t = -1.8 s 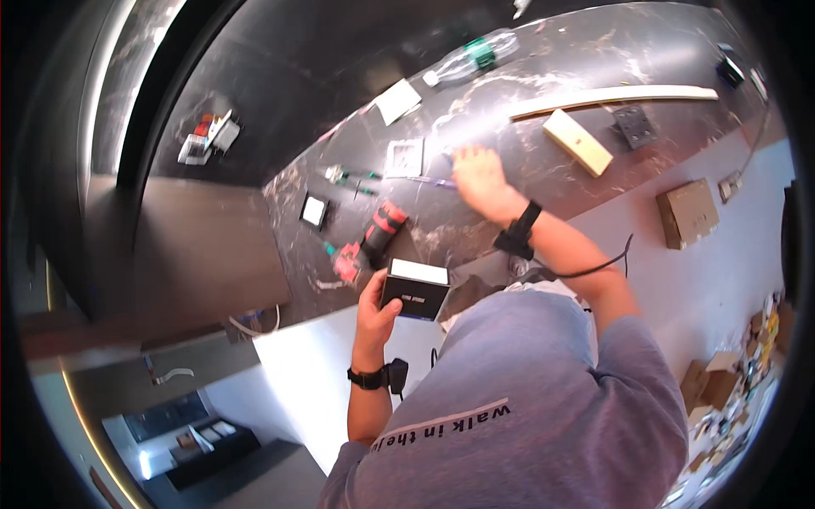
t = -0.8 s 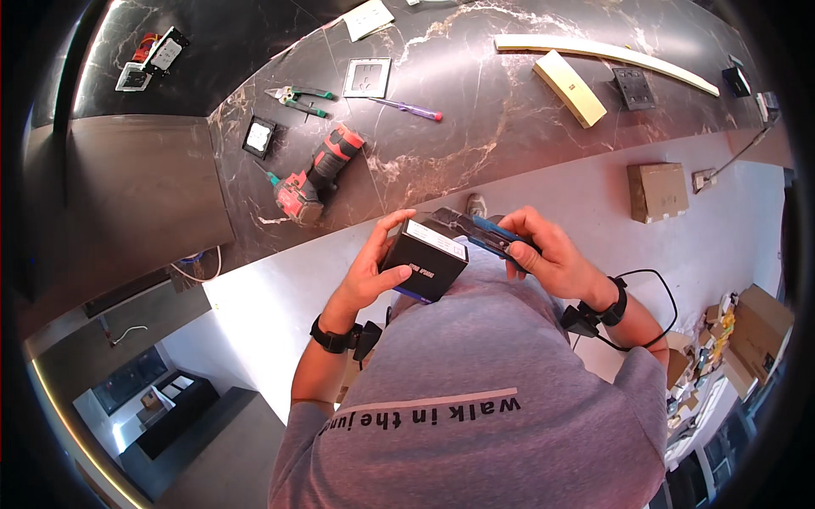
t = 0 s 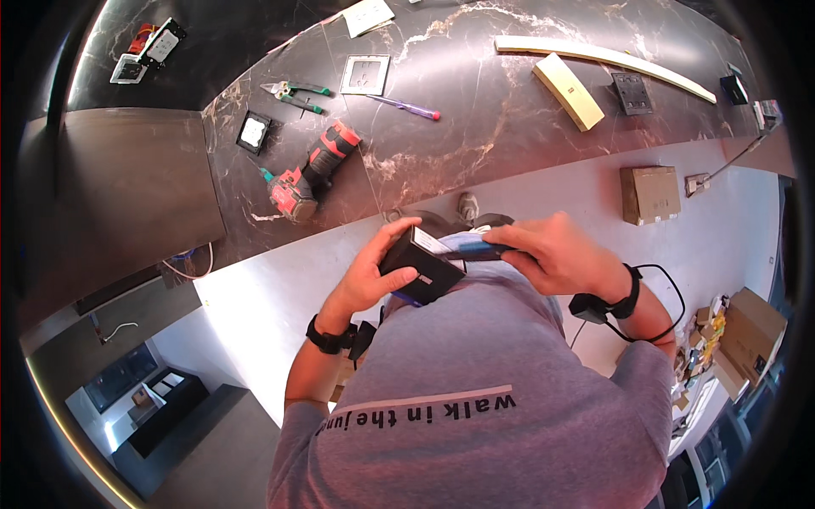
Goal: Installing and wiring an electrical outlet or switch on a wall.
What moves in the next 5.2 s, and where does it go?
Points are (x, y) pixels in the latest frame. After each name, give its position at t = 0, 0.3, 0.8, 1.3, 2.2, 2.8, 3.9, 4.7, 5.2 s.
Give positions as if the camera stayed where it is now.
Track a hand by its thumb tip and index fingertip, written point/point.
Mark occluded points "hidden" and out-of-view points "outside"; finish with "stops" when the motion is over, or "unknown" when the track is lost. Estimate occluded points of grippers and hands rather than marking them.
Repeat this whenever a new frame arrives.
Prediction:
small black and blue box: (423, 265) (411, 250) (397, 233) (397, 210) (399, 184) (414, 79) (422, 38) stops
blue utility knife: (476, 251) (525, 180) (480, 95) (501, 106) stops
white protective wrapper: hidden hidden hidden hidden (418, 183) (482, 91) (421, 75) (481, 36) (481, 36)
black socket faceplate: hidden hidden hidden hidden hidden hidden hidden (477, 102) (319, 159)
left hand: (416, 274)/(409, 215) (404, 264)/(394, 208) (371, 249)/(370, 197) (431, 245)/(390, 174) (420, 213)/(384, 150) (418, 113)/(415, 42) (394, 52)/(403, 58) (458, 130)/(498, 69) (220, 165)/(266, 128)
right hand: (511, 260)/(493, 240) (545, 191)/(532, 176) (483, 115)/(492, 91) (408, 222)/(414, 190) (441, 184)/(447, 148) (506, 108)/(504, 112) (461, 107)/(450, 108) (491, 103)/(482, 108) (418, 119)/(419, 107)

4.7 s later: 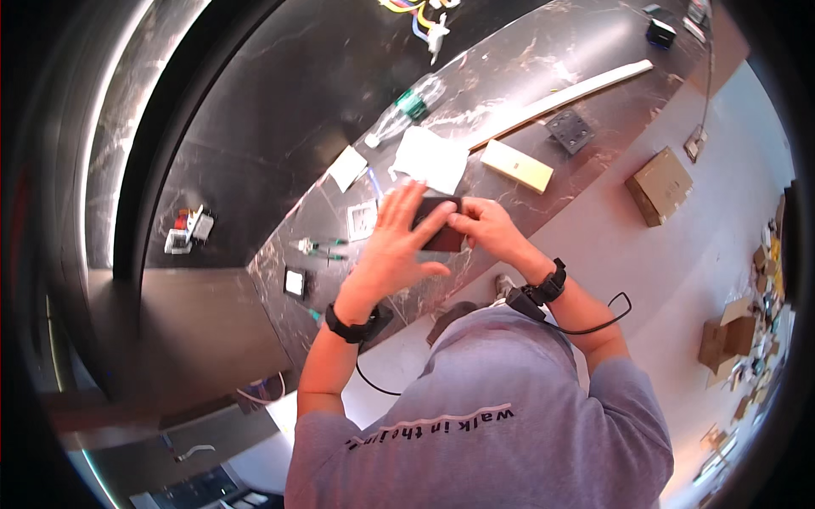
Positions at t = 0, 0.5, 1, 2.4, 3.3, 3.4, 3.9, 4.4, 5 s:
white socket module: hidden (311, 316) (267, 341) (257, 320) (256, 327) (262, 322) (308, 330) (399, 254) (319, 305)
black socket faceplate: (438, 224) (354, 296) (290, 350) (276, 326) (273, 339) (278, 333) (317, 323) (286, 313) (304, 327)
purple screwdriver: hidden (389, 238) (278, 366) (264, 334) (279, 333) (286, 331) (303, 346) (391, 247) (370, 247)
left hand: (432, 251)/(435, 198) (276, 315)/(303, 285) (243, 347)/(250, 320) (240, 318)/(243, 305) (242, 326)/(243, 311) (245, 319)/(250, 303) (300, 339)/(326, 307) (298, 320)/(269, 300) (311, 340)/(274, 309)
right hand: (450, 218)/(447, 223) (415, 244)/(411, 234) (309, 368)/(287, 360) (290, 336)/(277, 328) (295, 333)/(291, 325) (306, 331)/(301, 321) (316, 351)/(297, 317) (398, 270)/(400, 239) (320, 311)/(322, 295)

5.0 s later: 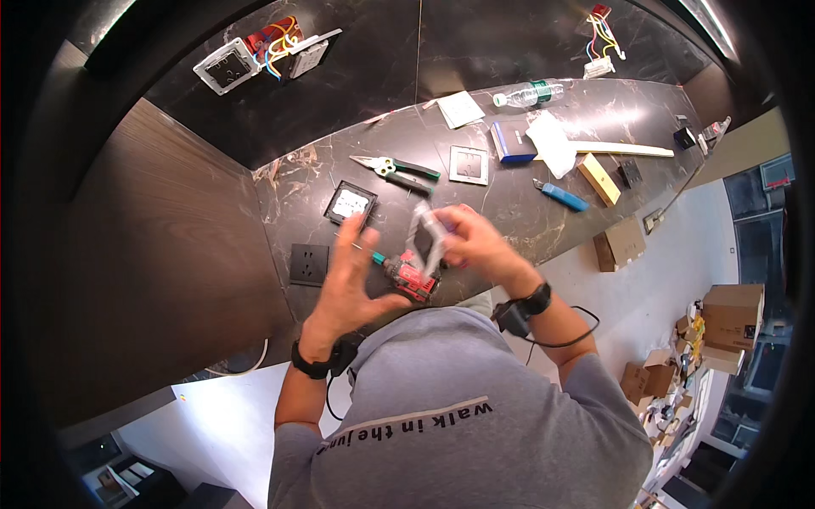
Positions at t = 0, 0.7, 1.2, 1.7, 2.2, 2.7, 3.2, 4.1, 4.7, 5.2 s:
white socket module: (427, 238) (317, 260) (285, 259) (263, 237) (274, 245) (275, 248) (281, 247) (285, 247) (274, 173) (286, 127)
purple screwdriver: (514, 191) (501, 179) stops
red and black cordless drill: (414, 275) (414, 275) (415, 272) (472, 276) (452, 288) (456, 293) (465, 286) (467, 280) (434, 269) (425, 272)
left hand: (401, 284)/(368, 223) (293, 251)/(318, 224) (257, 258)/(263, 215) (233, 239)/(231, 202) (250, 248)/(242, 213) (254, 252)/(245, 215) (263, 248)/(256, 214) (267, 245)/(262, 211) (241, 167)/(264, 154) (250, 122)/(280, 106)
right hand: (436, 245)/(428, 227) (483, 230)/(460, 199) (442, 266)/(405, 248) (474, 295)/(459, 254) (465, 303)/(443, 260) (464, 306)/(443, 272) (473, 306)/(448, 258) (468, 301)/(447, 256) (452, 267)/(421, 249) (448, 248)/(415, 231)

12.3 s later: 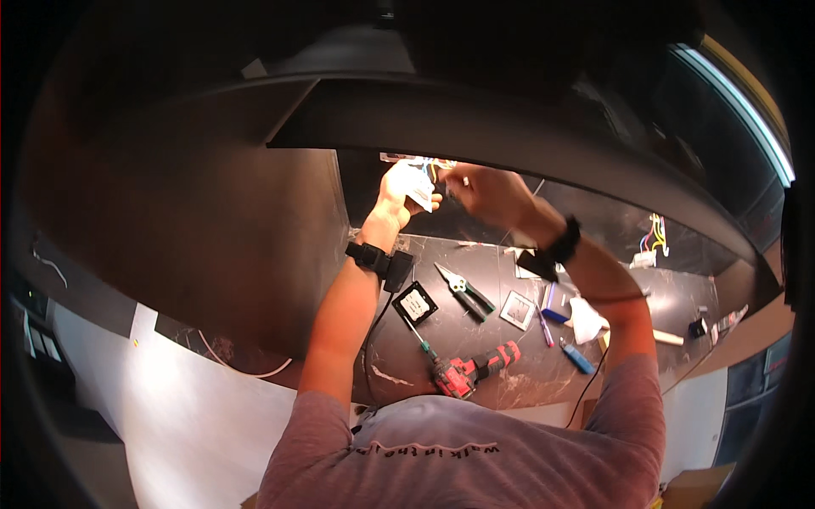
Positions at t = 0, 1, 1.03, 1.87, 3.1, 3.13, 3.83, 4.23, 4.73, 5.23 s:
white socket module: (416, 186) (423, 185) (424, 184) (433, 185) (431, 186) (433, 185) (436, 185) (432, 182) (426, 184) (424, 182)
green-handled pliers: (465, 291) (486, 226) (485, 215) hidden (468, 174) (470, 177) (451, 191) (458, 183) stops
bunch of coloured wires: (434, 167) (445, 159) (445, 159) (451, 156) (450, 158) (452, 157) (455, 163) (451, 158) (449, 161) (446, 162)
left hand: (407, 160)/(428, 169) (414, 161)/(434, 173) (414, 160)/(434, 172) (418, 159)/(439, 167) (414, 160)/(436, 170) (414, 160)/(437, 169) (419, 157)/(444, 164) (418, 158)/(438, 166) stops
right hand: (455, 184)/(460, 191) (518, 256)/(520, 247) (517, 246)/(519, 237) (469, 183)/(480, 178) (484, 193)/(495, 196) (486, 196)/(495, 198) (468, 226)/(475, 225) (474, 207)/(484, 210) (466, 209)/(476, 222) (465, 221)/(471, 226)

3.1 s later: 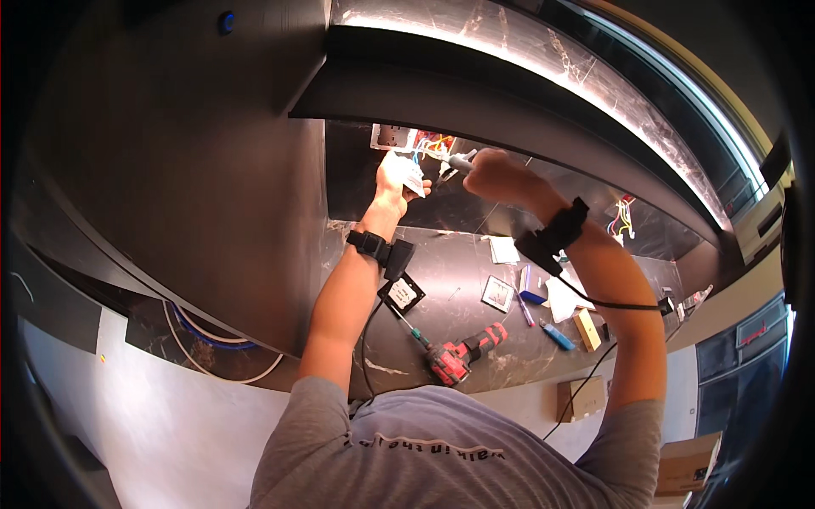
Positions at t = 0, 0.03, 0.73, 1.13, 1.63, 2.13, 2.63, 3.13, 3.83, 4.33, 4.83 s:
green-handled pliers: (458, 162) (459, 165) (440, 178) (449, 171) (449, 170) (444, 172) (459, 159) (463, 158) (462, 162) stops
right hand: (471, 180)/(479, 183) (473, 183)/(479, 185) (454, 211)/(460, 211) (462, 194)/(469, 196) (453, 195)/(462, 207) (453, 207)/(457, 212) (471, 184)/(470, 186) (478, 178)/(478, 180) (470, 178)/(477, 177) (467, 178)/(473, 175) (474, 180)/(477, 179)

